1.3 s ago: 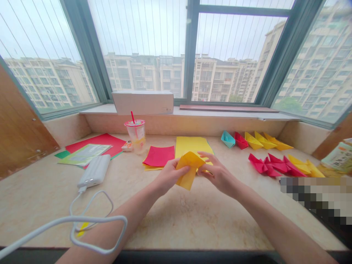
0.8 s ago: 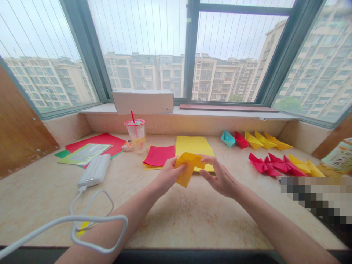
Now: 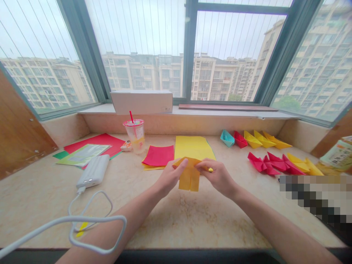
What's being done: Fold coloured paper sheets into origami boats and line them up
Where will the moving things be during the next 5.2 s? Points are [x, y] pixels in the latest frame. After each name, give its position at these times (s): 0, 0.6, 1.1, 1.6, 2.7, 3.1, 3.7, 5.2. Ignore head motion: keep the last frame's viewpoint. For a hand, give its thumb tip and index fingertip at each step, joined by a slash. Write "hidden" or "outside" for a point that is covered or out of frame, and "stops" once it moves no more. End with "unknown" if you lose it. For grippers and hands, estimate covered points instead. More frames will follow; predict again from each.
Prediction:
yellow origami paper boat: [190, 174] [198, 174] [192, 171] [192, 176] [187, 165] [190, 166] [183, 163] [192, 171]
left hand: [190, 161]/[194, 163] [190, 165]/[193, 164] [190, 163]/[188, 165] [193, 167]/[192, 165] [188, 161]/[186, 160] [190, 162]/[188, 160] [186, 158]/[187, 161] [190, 162]/[186, 163]
right hand: [197, 168]/[195, 169] [203, 164]/[203, 158] [198, 180]/[193, 163] [201, 172]/[194, 169] [197, 170]/[194, 164] [195, 170]/[198, 170] [194, 179]/[191, 158] [200, 173]/[193, 167]

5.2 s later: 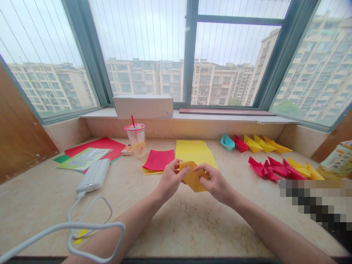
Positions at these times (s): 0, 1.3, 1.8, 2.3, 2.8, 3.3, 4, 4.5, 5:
yellow origami paper boat: [193, 176] [197, 173] [197, 172] [197, 172] [195, 176] [197, 182] [197, 171] [199, 171] [200, 177]
left hand: [191, 167]/[187, 168] [193, 171]/[191, 169] [196, 179]/[197, 166] [191, 177]/[196, 168] [192, 179]/[192, 181] [194, 178]/[189, 186] [196, 176]/[189, 181] [200, 181]/[196, 194] [202, 192]/[196, 204]
right hand: [201, 177]/[194, 171] [201, 171]/[200, 162] [202, 178]/[196, 162] [201, 178]/[196, 165] [199, 177]/[197, 181] [200, 176]/[198, 179] [200, 167]/[199, 169] [203, 169]/[201, 176] [204, 172]/[209, 189]

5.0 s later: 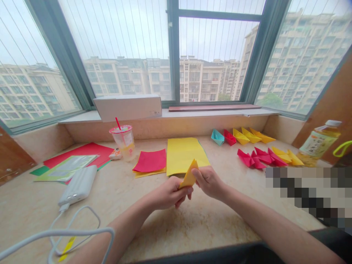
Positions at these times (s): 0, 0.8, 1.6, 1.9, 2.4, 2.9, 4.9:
yellow origami paper boat: [190, 175] [190, 177] [188, 181] [192, 181] [191, 183] [186, 181] [225, 154]
left hand: [193, 189]/[188, 202] [186, 186]/[177, 184] [189, 187]/[182, 176] [186, 184]/[185, 182] [184, 184]/[184, 185] [186, 181]/[183, 183] [182, 174]/[183, 177]
right hand: [193, 170]/[200, 186] [193, 177]/[189, 177] [191, 183]/[190, 184] [189, 182]/[190, 183] [188, 184]/[187, 185] [186, 180]/[187, 182] [230, 153]/[228, 151]

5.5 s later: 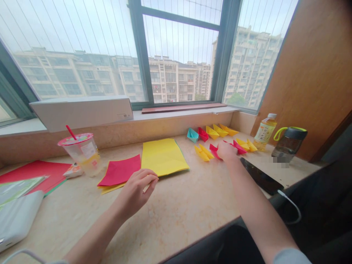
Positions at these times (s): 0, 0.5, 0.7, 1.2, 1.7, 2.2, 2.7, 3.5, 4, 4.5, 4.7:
red square paper sheet: [120, 171] [120, 171] [120, 171] [120, 171] [120, 171] [121, 170] [145, 158] [162, 183] stops
left hand: [156, 181]/[159, 183] [156, 182]/[159, 184] [157, 181]/[159, 183] [155, 181]/[157, 183] [152, 180]/[155, 179] [132, 181]/[131, 181] [141, 173]/[146, 171] [150, 171]/[154, 165] [149, 172]/[151, 166] [144, 171]/[144, 160] [149, 174]/[145, 172]
right hand: [220, 150]/[219, 149] [212, 145]/[212, 145] [200, 152]/[202, 150] [204, 150]/[202, 148] [175, 176]/[172, 173] [177, 171]/[174, 173] [171, 170]/[169, 175] [168, 168]/[164, 166] [172, 164]/[171, 163] [171, 161]/[167, 159] [171, 163]/[165, 160]

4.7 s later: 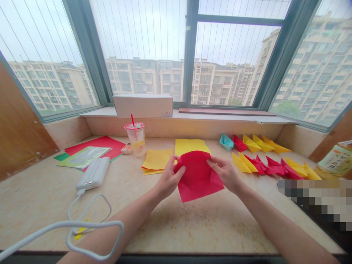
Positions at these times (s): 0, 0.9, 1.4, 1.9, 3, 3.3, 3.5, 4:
red square paper sheet: [197, 176] [199, 184] [201, 189] [201, 191] [202, 170] [200, 170] [201, 167] [199, 173]
left hand: [187, 166]/[182, 163] [193, 174]/[196, 166] [193, 173]/[192, 172] [192, 171]/[193, 170] [185, 162]/[173, 145] [186, 165]/[186, 155] [189, 170]/[185, 152] [189, 167]/[189, 160]
right hand: [208, 162]/[201, 158] [204, 170]/[197, 160] [207, 175]/[196, 170] [204, 169]/[196, 163] [211, 156]/[204, 155] [211, 156]/[206, 150] [212, 155]/[213, 144] [208, 160]/[212, 143]

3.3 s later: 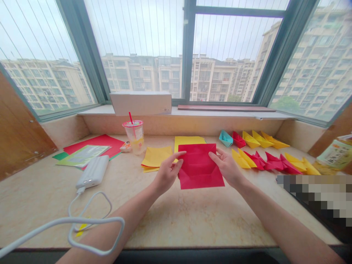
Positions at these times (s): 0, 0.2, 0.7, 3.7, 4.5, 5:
red square paper sheet: [199, 166] [200, 163] [198, 169] [195, 183] [194, 175] [187, 167]
left hand: [185, 161]/[185, 152] [188, 167]/[184, 149] [188, 164]/[188, 157] [197, 176]/[199, 172] [192, 166]/[190, 165] [187, 161]/[188, 156]
right hand: [210, 152]/[205, 146] [211, 152]/[212, 140] [207, 156]/[211, 140] [197, 171]/[191, 168] [201, 164]/[197, 163] [200, 170]/[192, 162]

